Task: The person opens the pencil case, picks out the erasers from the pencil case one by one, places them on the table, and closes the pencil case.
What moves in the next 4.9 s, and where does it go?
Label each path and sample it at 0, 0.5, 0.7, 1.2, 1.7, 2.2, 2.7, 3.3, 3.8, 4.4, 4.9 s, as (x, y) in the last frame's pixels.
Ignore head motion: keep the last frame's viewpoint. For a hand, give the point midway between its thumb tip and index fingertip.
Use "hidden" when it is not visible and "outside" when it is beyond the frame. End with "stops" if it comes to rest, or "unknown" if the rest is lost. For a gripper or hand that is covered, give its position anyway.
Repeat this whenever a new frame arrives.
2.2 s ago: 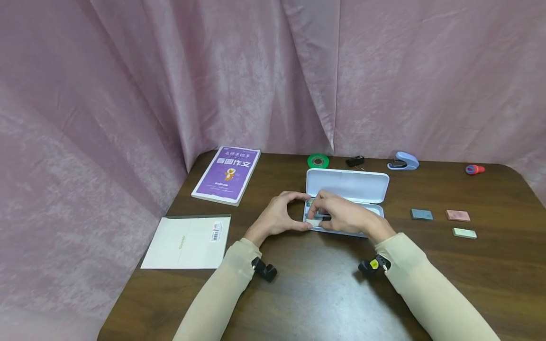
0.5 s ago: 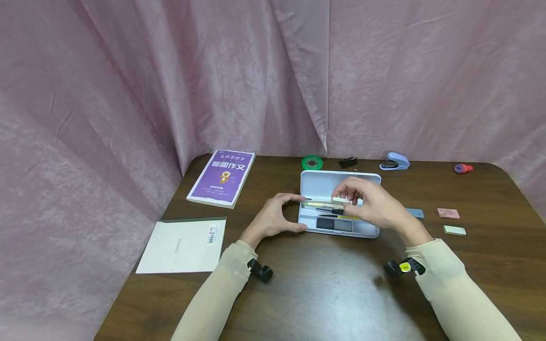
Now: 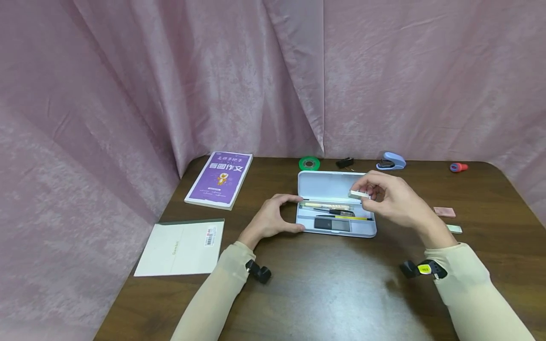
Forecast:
white eraser: (360, 194) (396, 193) (406, 200) (412, 217) (411, 221) stops
right hand: (353, 196) (391, 195) (401, 201) (409, 218) (408, 222) (406, 226) (405, 217) (378, 207) (336, 209) (318, 221) (319, 224)

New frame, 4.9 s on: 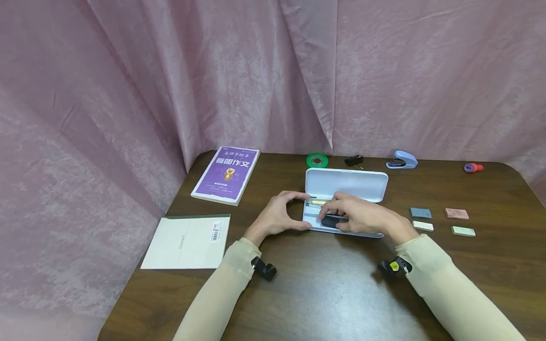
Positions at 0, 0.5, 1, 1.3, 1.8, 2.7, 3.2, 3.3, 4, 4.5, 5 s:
black eraser: (331, 222) (337, 218) (348, 209) (371, 204) (417, 210) (472, 242) (471, 249) stops
right hand: (326, 222) (329, 218) (344, 210) (366, 207) (410, 212) (460, 241) (461, 247) (460, 247) (460, 230) (439, 217) (393, 200)

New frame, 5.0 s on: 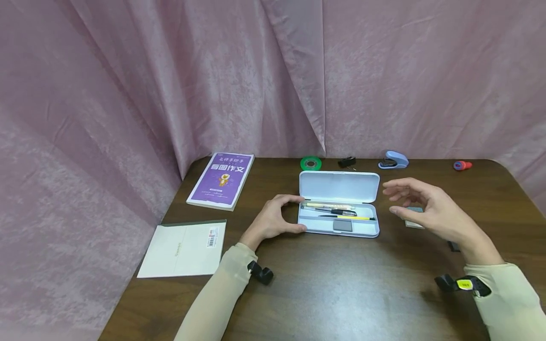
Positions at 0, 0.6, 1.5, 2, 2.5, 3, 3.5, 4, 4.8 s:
gray eraser: (343, 225) (343, 225) (342, 225) (343, 223) (344, 220) (355, 210) (401, 205) (423, 221) (418, 240)
right hand: (384, 199) (344, 201) (332, 229) (333, 225) (338, 220) (350, 211) (392, 206) (414, 221) (409, 240)

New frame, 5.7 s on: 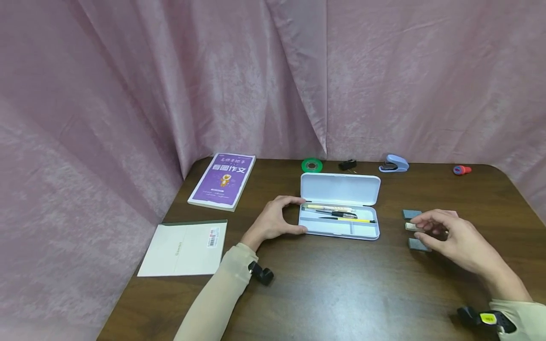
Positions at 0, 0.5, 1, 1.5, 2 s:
left hand: (303, 215) (304, 215) (303, 215) (302, 204) (304, 211)
right hand: (410, 229) (407, 219) (393, 206) (374, 208) (368, 214)

